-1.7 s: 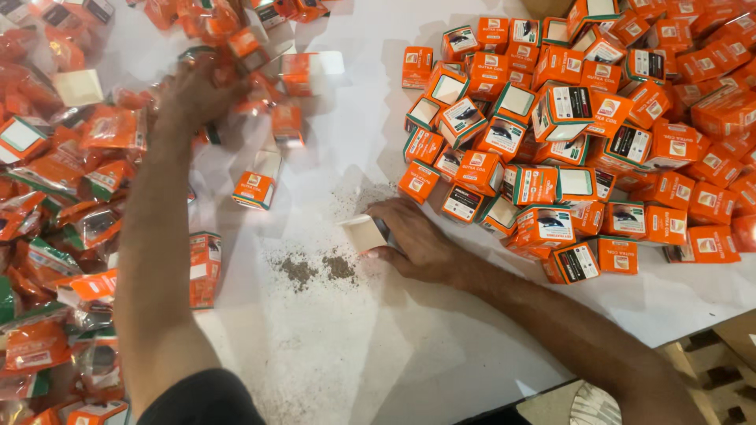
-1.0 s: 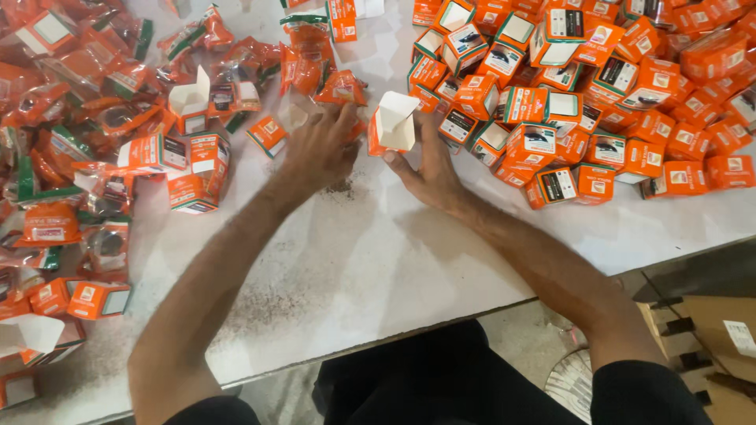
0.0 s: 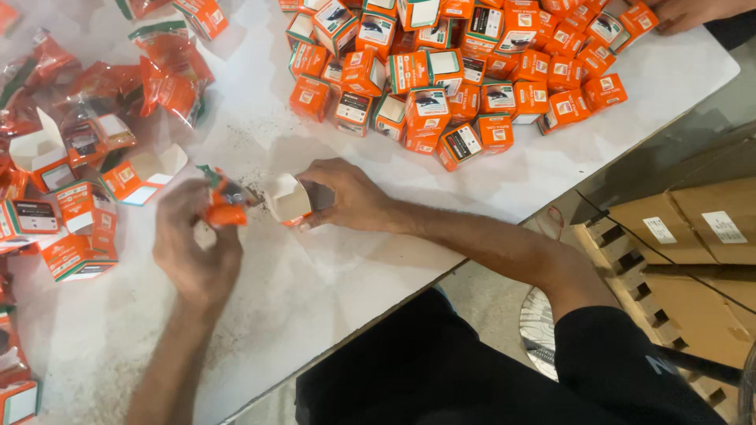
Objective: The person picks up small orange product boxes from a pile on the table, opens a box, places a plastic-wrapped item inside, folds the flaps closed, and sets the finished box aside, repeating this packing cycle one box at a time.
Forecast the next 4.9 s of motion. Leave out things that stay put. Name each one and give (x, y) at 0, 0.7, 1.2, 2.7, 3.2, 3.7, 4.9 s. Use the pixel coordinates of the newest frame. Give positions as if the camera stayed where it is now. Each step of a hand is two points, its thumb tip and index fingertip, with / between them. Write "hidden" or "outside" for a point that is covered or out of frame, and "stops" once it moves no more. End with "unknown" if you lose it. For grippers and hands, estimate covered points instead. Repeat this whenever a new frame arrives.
small orange product box: (291, 201) (254, 212) (254, 212) (268, 224) (259, 60) stops
small orange product box: (130, 181) (130, 181) (130, 181) (130, 181) (148, 162) (293, 181) (282, 187)
orange plastic-wrapped item: (226, 201) (287, 210) (290, 211) hidden hidden hidden hidden
orange plastic-wrapped item: (175, 87) (175, 87) (175, 87) (175, 87) (175, 87) (176, 82) (277, 207)
left hand: (227, 207)/(210, 194) (281, 208)/(240, 187) (299, 235)/(268, 194) (306, 232)/(296, 225) (172, 186)/(142, 148) (188, 114)/(198, 73) (303, 220)/(280, 193)
right hand: (305, 227)/(295, 184) (306, 237)/(291, 181) (304, 232)/(301, 165) (318, 230)/(306, 205) (305, 192)/(305, 134) (297, 201)/(291, 157) (299, 221)/(287, 178)

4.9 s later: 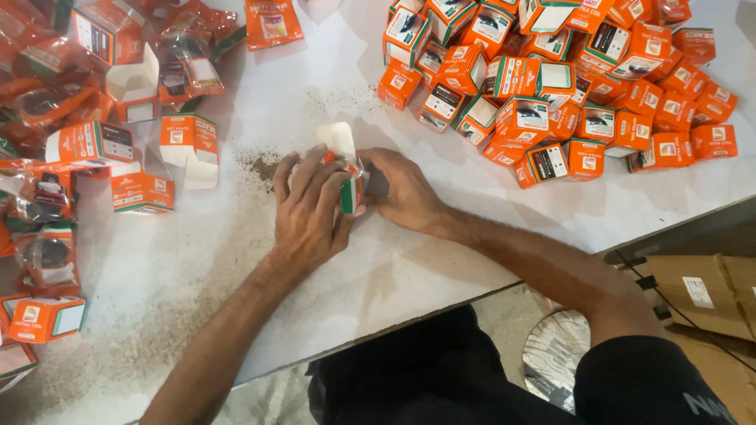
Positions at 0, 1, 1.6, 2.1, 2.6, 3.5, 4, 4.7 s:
small orange product box: (345, 165) (342, 172) (341, 174) (354, 174) (352, 179) (460, 39) (430, 41) (430, 41)
small orange product box: (189, 142) (189, 142) (189, 142) (189, 142) (189, 142) (189, 138) (342, 169) (344, 174)
orange plastic-wrapped item: (274, 21) (274, 21) (274, 21) (274, 21) (274, 21) (274, 21) (277, 16) (303, 195)
left hand: (362, 204)/(345, 172) (342, 168)/(339, 167) (343, 169)/(344, 160) (346, 188)/(345, 172) (355, 203)/(344, 187) (227, 147)/(166, 117) (276, 27)/outside (299, 205)/(296, 172)
right hand: (354, 203)/(352, 158) (359, 200)/(359, 154) (361, 195)/(355, 172) (363, 194)/(364, 165) (363, 198)/(356, 165) (384, 138)/(411, 95) (349, 194)/(350, 145) (357, 198)/(353, 150)

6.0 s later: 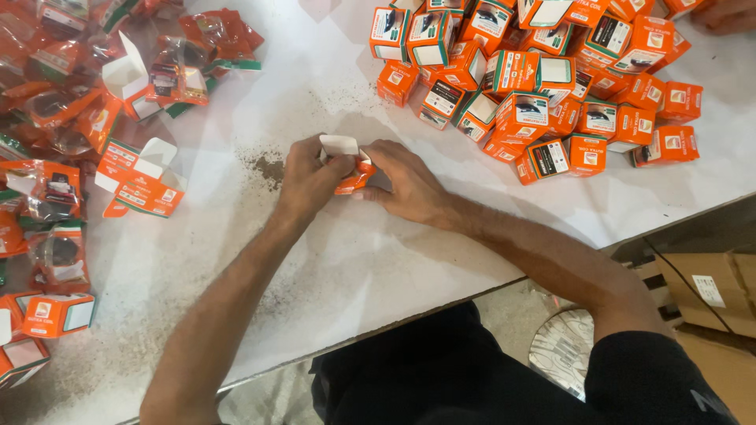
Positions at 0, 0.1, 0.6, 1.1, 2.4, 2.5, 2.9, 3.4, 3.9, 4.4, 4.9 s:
left hand: (348, 159)/(352, 154) (346, 160)/(347, 155) (344, 171)/(346, 163) (346, 160)/(331, 137) (335, 162)/(332, 149) (336, 188)/(309, 153) (334, 191)/(338, 183) (341, 185)/(345, 171) (332, 160)/(323, 163) (344, 171)/(337, 150) (351, 186)/(345, 174)
right hand: (357, 200)/(357, 158) (359, 199)/(357, 154) (362, 197)/(359, 152) (366, 191)/(367, 123) (367, 194)/(347, 153) (364, 199)/(348, 150) (357, 198)/(344, 149) (359, 200)/(347, 146) (362, 195)/(345, 162) (365, 194)/(356, 167) (362, 192)/(363, 157)

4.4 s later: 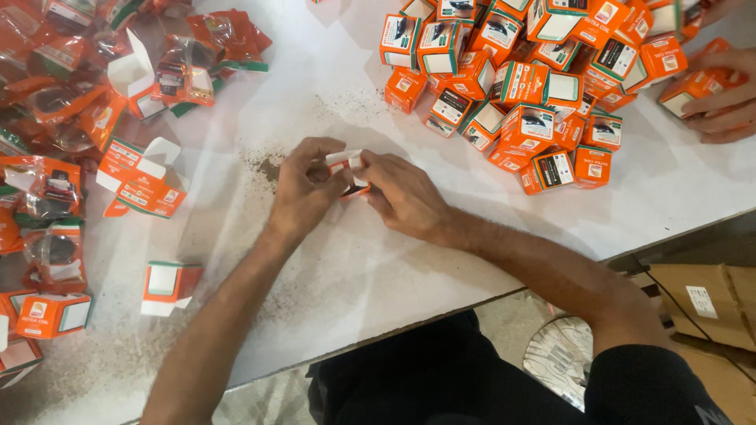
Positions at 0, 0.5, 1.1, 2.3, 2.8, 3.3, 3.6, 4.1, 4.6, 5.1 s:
small orange product box: (348, 174) (354, 178) (407, 107) (439, 96) (439, 96) (439, 96) (439, 96) (439, 96) (439, 96) hidden
small orange product box: (151, 191) (151, 191) (151, 191) (343, 161) (339, 174) (335, 173) (337, 176) (350, 177) (411, 123) (536, 110)
orange plastic-wrapped item: hidden hidden hidden (240, 121) (344, 181) (340, 180) (341, 186) hidden hidden hidden
heap of closed orange boxes: (526, 89) (526, 89) (526, 89) (526, 89) (526, 89) (526, 89) (526, 89) (526, 89) (526, 89) (616, 45)
left hand: (348, 176)/(341, 154) (354, 191)/(349, 179) (240, 193)/(196, 154) (251, 142)/(214, 108) (342, 182)/(342, 171) (336, 170)/(333, 162) (333, 173)/(336, 168) (344, 193)/(341, 179) (356, 138)/(322, 95) (534, 70)/(472, 2)
right hand: (368, 199)/(360, 172) (365, 197)/(367, 163) (400, 129)/(412, 80) (362, 186)/(357, 138) (362, 199)/(351, 155) (362, 200)/(343, 167) (364, 199)/(344, 173) (361, 194)/(357, 165) (407, 156)/(414, 147) (527, 147)/(576, 100)

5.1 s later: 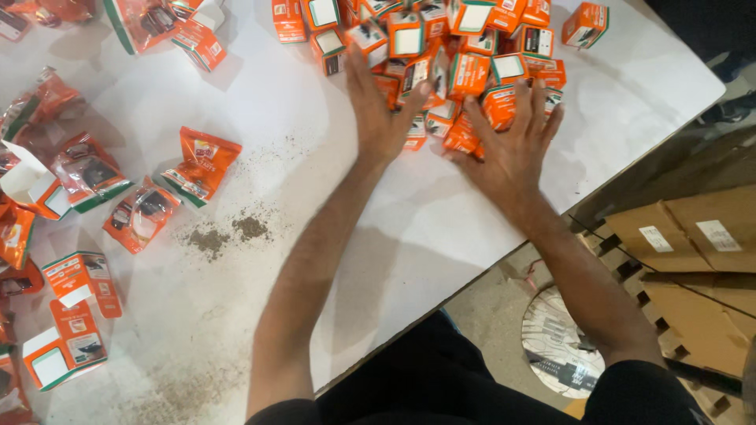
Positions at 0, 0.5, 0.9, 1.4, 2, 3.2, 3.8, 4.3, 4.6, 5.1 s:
small orange product box: (80, 279) (80, 279) (80, 279) (72, 264) (272, 226) (278, 220) (288, 226) (288, 221) (361, 78) (361, 78)
small orange product box: (33, 185) (33, 185) (33, 185) (33, 185) (33, 185) (33, 185) (33, 185) (33, 185) (33, 185) (301, 176)
orange plastic-wrapped item: (142, 215) (142, 215) (142, 215) (142, 215) (146, 196) (288, 232) hidden hidden hidden hidden
heap of closed orange boxes: (449, 65) (487, 49) (462, 60) (444, 94) stops
left hand: (426, 83)/(353, 38) outside (363, 92)/(322, 42) (117, 258)/(59, 235) (179, 201)/(158, 173) (278, 216)/(271, 209) (292, 243)/(282, 220) (295, 259)/(289, 242) (88, 206)/(47, 178) (246, 171)/(217, 148)
right hand: (444, 151)/(472, 99) (449, 161)/(485, 112) (465, 163)/(505, 113) (349, 256)/(339, 245) (297, 236)/(278, 183) (307, 242)/(286, 206) (307, 239)/(295, 204) (310, 239)/(294, 231) (305, 202)/(298, 153) (303, 211)/(302, 158)

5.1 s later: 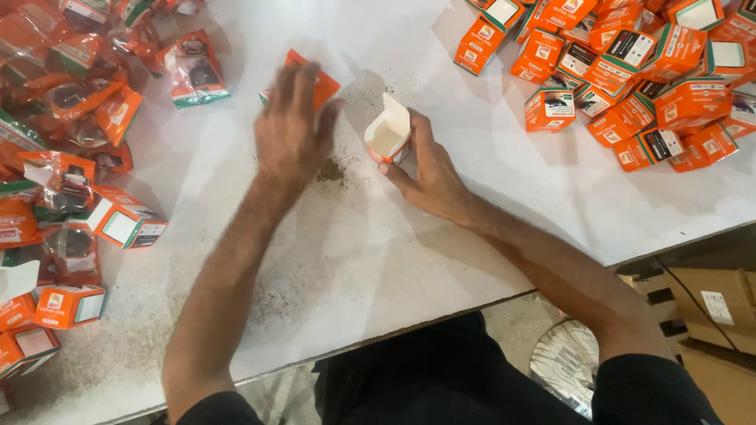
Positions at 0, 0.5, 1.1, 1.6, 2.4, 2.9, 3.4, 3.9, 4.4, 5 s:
small orange product box: (387, 132) (357, 157) (353, 161) (351, 163) (363, 169) (360, 165) (373, 156) (498, 76) stops
small orange product box: hidden hidden hidden hidden hidden hidden hidden outside (402, 98) (365, 155)
orange plastic-wrapped item: (305, 80) (335, 178) (351, 166) (352, 166) hidden hidden hidden hidden hidden hidden
orange plastic-wrapped item: hidden hidden hidden hidden hidden hidden hidden outside outside (352, 163)
left hand: (334, 113)/(315, 81) (331, 175)/(327, 166) (351, 167)/(345, 150) (342, 173)/(345, 162) (358, 182)/(356, 168) (352, 191)/(355, 181) (352, 180)/(363, 160) outside outside (349, 173)/(341, 153)
right hand: (378, 168)/(393, 114) (370, 185)/(366, 144) (370, 192)/(365, 144) (374, 186)/(353, 152) (371, 186)/(370, 155) (376, 189)/(366, 176) (397, 180)/(371, 161) (391, 141)/(403, 81) (398, 124)/(415, 76) (366, 180)/(366, 133)

